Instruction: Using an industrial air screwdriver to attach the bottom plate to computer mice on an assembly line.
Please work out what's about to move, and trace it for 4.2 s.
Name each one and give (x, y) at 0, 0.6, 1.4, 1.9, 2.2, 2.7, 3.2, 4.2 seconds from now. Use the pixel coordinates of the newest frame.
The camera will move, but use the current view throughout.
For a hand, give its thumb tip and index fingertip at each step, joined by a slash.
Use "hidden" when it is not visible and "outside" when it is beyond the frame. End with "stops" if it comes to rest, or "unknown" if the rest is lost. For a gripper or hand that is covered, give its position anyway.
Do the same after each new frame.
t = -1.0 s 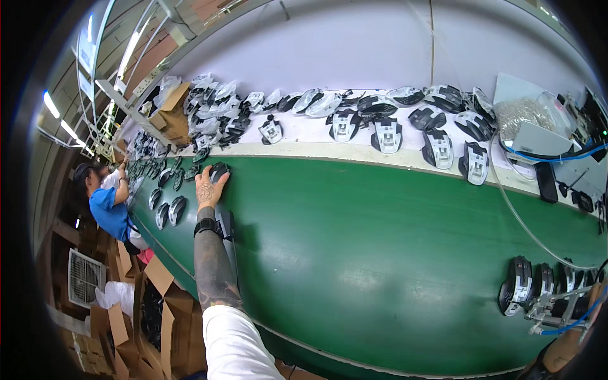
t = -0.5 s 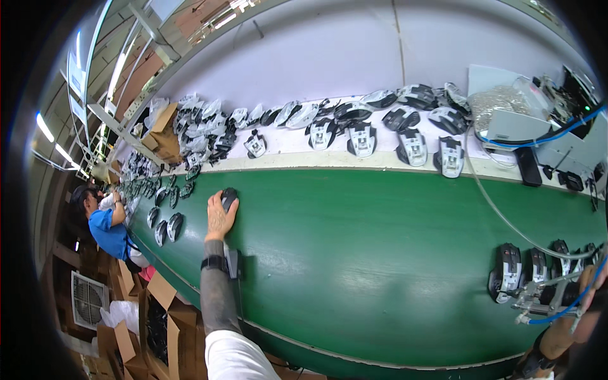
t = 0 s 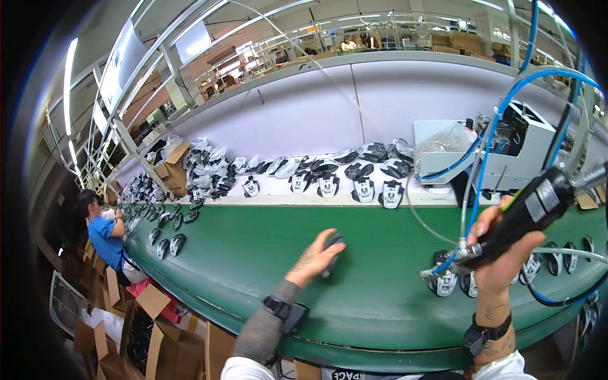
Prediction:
black and white computer mouse: (332, 253) (402, 276) (411, 285) (415, 289) (417, 291) (392, 273) stops
black air screwdriver: (524, 215) (540, 214) (537, 225) (538, 232) (544, 235) (530, 243) (528, 254) (553, 256)
left hand: (341, 245)/(333, 234) (386, 260)/(397, 247) (394, 269)/(407, 254) (403, 270)/(423, 267) (405, 273)/(423, 264) (374, 256)/(383, 241) (375, 258)/(385, 241) (380, 259)/(388, 246)
right hand: (546, 239)/(501, 200) (563, 239)/(515, 196) (562, 261)/(514, 203) (565, 265)/(518, 204) (566, 271)/(517, 206) (558, 280)/(508, 215) (554, 292)/(501, 225) (579, 286)/(534, 217)

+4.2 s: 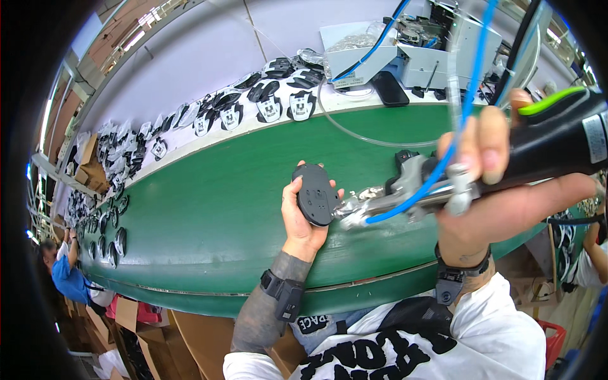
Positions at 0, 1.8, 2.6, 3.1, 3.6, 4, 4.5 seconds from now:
black and white computer mouse: (315, 194) (419, 186) stops
black air screwdriver: (546, 147) (509, 119) (551, 170) (551, 179) (548, 183) (527, 170) (529, 163)
left hand: (298, 179)/(306, 161) (288, 173)/(304, 158) (307, 175)/(318, 177) (317, 180)/(325, 182) (322, 183)/(328, 183) (324, 183)/(329, 182) (311, 180)/(316, 180)
right hand: (588, 200)/(504, 84) (548, 135)/(539, 92) (597, 213)/(576, 95) (601, 243)/(569, 103) (602, 244)/(581, 111) (549, 235)/(560, 109) (552, 227)/(581, 116)

